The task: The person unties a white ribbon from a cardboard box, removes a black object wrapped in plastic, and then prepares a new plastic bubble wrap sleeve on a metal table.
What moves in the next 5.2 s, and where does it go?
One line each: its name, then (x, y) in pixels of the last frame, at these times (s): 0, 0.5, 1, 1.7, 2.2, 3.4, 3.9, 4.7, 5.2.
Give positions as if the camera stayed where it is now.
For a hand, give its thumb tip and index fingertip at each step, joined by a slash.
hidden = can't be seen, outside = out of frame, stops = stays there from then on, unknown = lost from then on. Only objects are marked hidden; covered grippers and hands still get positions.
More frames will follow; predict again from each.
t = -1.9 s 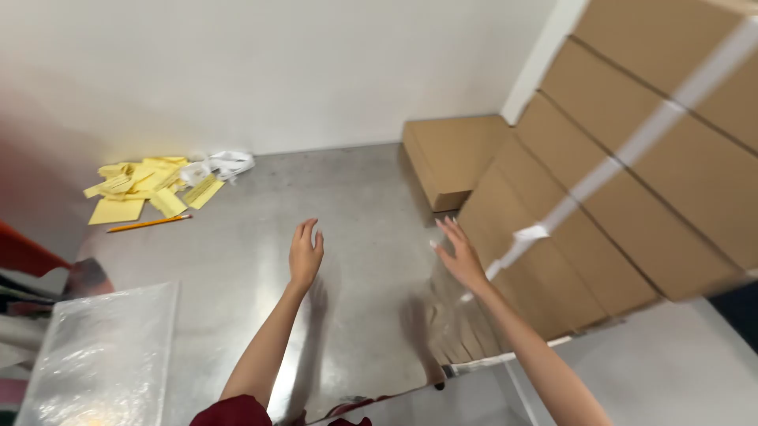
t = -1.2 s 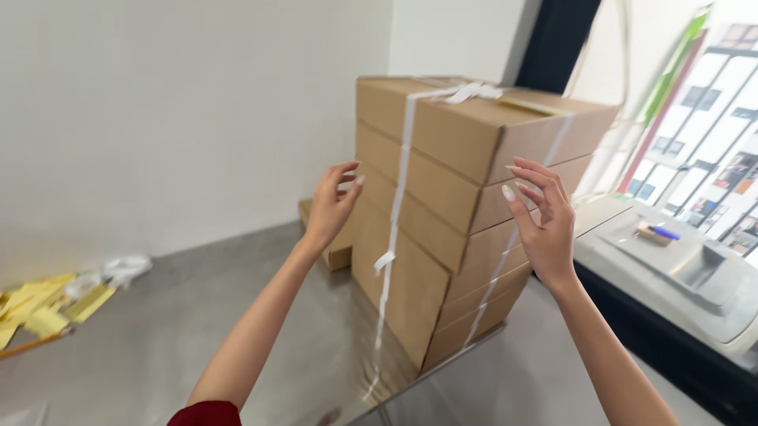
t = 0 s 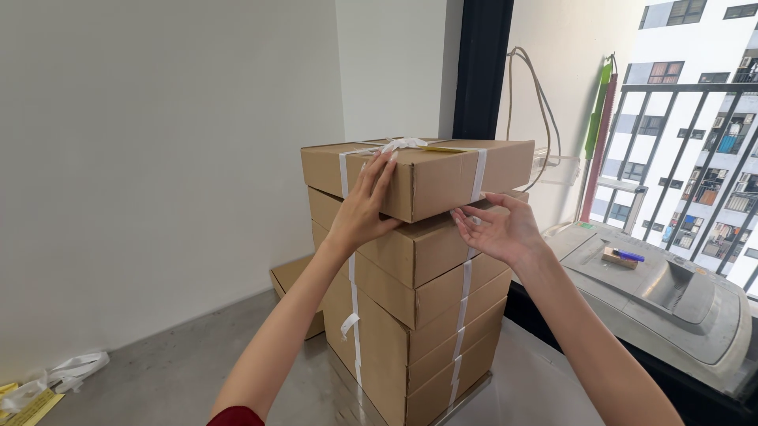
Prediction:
brown cardboard mailer box: (417, 173) (393, 171) (206, 235) outside (156, 425) (196, 397) stops
long white ribbon: (402, 146) (373, 141) (161, 213) outside (147, 405) (192, 391) stops
yellow handwritten note: (445, 149) (419, 145) (212, 222) (147, 422) (203, 388) (256, 371) (197, 366) outside outside
left hand: (406, 219)/(398, 159) (357, 222)/(368, 159) (150, 330)/(146, 269) outside outside outside outside outside outside
right hand: (487, 197)/(467, 210) (447, 163)/(427, 200) (204, 219)/(231, 270) outside (228, 400)/(237, 414) (251, 362)/(250, 355) (206, 350)/(212, 346) outside/(76, 425) (76, 422)/(81, 422)

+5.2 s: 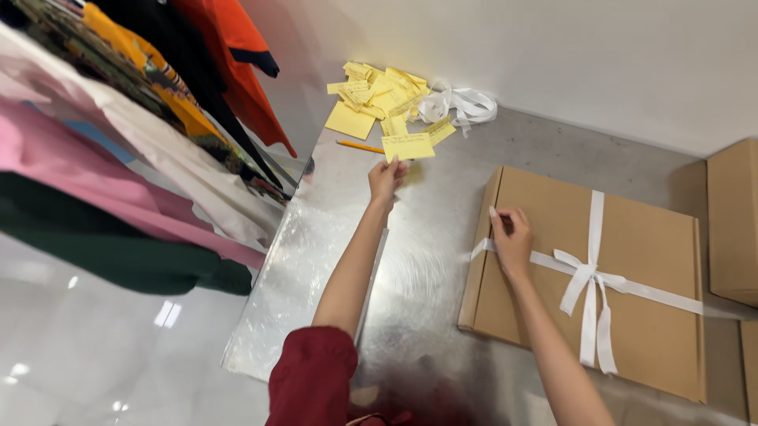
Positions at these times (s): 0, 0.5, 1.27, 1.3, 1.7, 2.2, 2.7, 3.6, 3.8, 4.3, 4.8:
long white ribbon: (589, 273) (589, 273) (589, 273) (589, 273) (589, 273) (600, 276) (604, 276) (611, 285) (603, 282) (605, 274) (648, 284)
yellow handwritten note: (407, 147) (389, 103) stops
left hand: (397, 156)/(399, 163) (386, 122)/(385, 122) (524, 266)/(521, 262) (530, 271)/(526, 265) (575, 306)/(552, 290) (589, 301)/(564, 299) (590, 293)/(578, 298) (538, 296)/(542, 293) (547, 292)/(538, 280) (603, 314)/(587, 293) (593, 304)/(582, 300)
right hand: (493, 212)/(495, 215) (492, 210)/(492, 214) (572, 257)/(572, 263) (587, 264)/(587, 269) (643, 317)/(647, 314) (610, 302)/(624, 298) (619, 296)/(623, 297) (696, 314)/(687, 307) (711, 323)/(693, 314) (636, 258)/(625, 259) outside

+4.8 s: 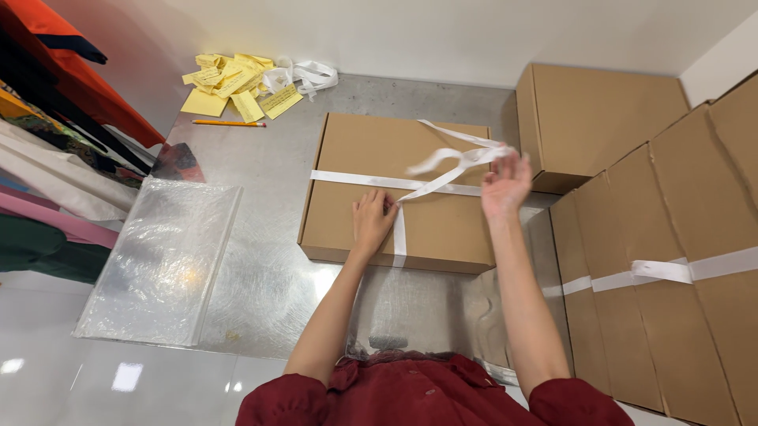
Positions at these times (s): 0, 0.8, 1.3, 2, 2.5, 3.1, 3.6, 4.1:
long white ribbon: (441, 180) (422, 187) (450, 171) (439, 268) (410, 318) (383, 338) (369, 360) (297, 391)
left hand: (399, 206)/(390, 205) (387, 187)/(372, 183) (327, 143)/(312, 158) (289, 241)/(291, 263) (320, 293)/(324, 306) (386, 335)/(393, 345) (375, 353)/(373, 361) (305, 379)/(299, 385)
right hand: (526, 154)/(515, 151) (458, 181)/(466, 193) (506, 147)/(503, 164) (496, 253)/(501, 263) (459, 331)/(458, 339) (364, 344)/(360, 362) (395, 343)/(396, 335) (404, 290)/(416, 279)

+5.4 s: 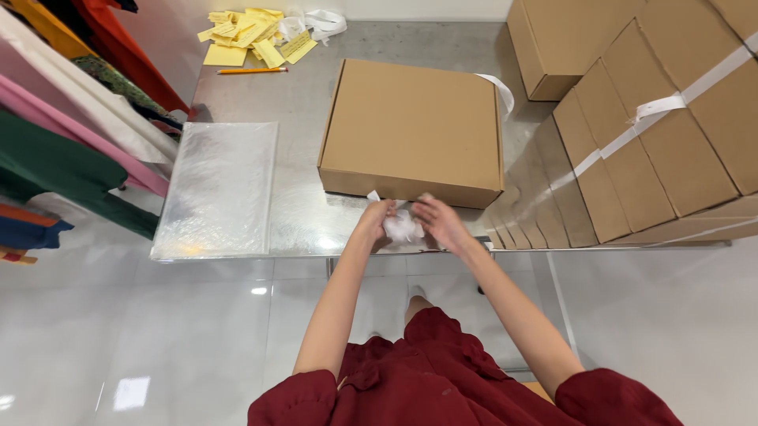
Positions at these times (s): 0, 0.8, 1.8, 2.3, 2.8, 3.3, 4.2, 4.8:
long white ribbon: (402, 225) (391, 243) (389, 252) (384, 249) (391, 247) (388, 264) (375, 258) (362, 241)
left hand: (397, 202)/(395, 204) (378, 210)/(381, 229) (391, 236)/(398, 248) (376, 219)/(381, 227) (386, 223)/(391, 232) (399, 247)/(400, 255) (383, 225)/(381, 229) (363, 215)/(369, 216)
right hand: (427, 197)/(418, 196) (414, 194)/(410, 193) (390, 203)/(392, 206) (386, 235)/(383, 239) (427, 196)/(425, 198) (397, 202)/(393, 200) (398, 213)/(396, 215) (367, 247)/(351, 231)

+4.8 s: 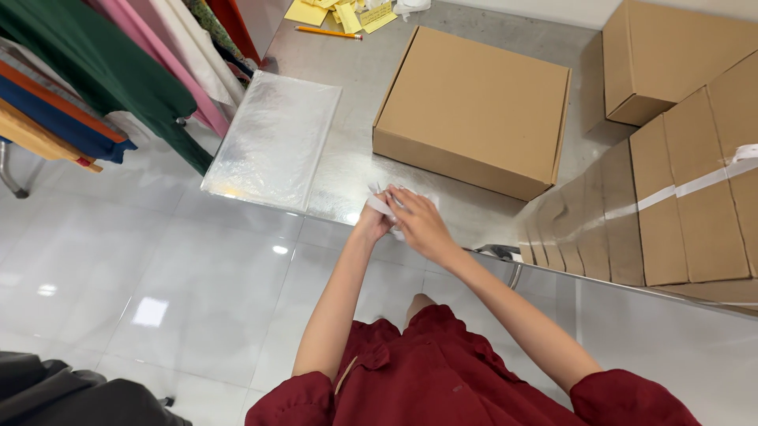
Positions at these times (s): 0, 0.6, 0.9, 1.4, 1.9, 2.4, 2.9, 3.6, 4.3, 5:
long white ribbon: (391, 213) (420, 162) (401, 134) (389, 32) outside outside stops
left hand: (397, 192)/(402, 194) (395, 139)/(402, 147) (396, 94)/(404, 98) (367, 4)/(369, 12) (369, 5)/outside (351, 12)/(349, 8) (343, 14)/(341, 11) (344, 21)/(343, 19) (349, 17)/(352, 13) (349, 13)/(352, 11)
right hand: (394, 217)/(384, 199) (429, 138)/(422, 134) (404, 141)/(399, 136) (387, 32)/(386, 30) outside outside (394, 4)/outside outside outside outside

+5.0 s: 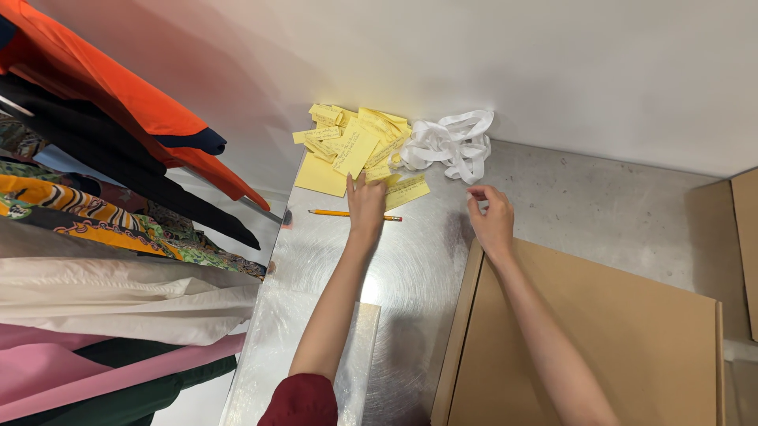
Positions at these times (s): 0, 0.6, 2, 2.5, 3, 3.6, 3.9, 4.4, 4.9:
brown cardboard mailer box: (580, 360) (580, 360) (580, 360) (598, 396) (590, 386) outside outside outside (626, 297)
folded yellow note with writing: (406, 192) (404, 154) (390, 142) (390, 142) (390, 142) (390, 142) (390, 142) hidden hidden
folded yellow paper slip: (378, 174) (382, 152) hidden hidden hidden hidden hidden hidden hidden
left hand: (380, 192)/(384, 187) (373, 162)/(379, 160) (441, 324)/(426, 309) outside outside outside outside outside/(725, 355) (560, 159)/(548, 159)
right hand: (471, 197)/(468, 193) (472, 196)/(470, 193) (592, 335)/(594, 319) outside outside outside outside outside outside

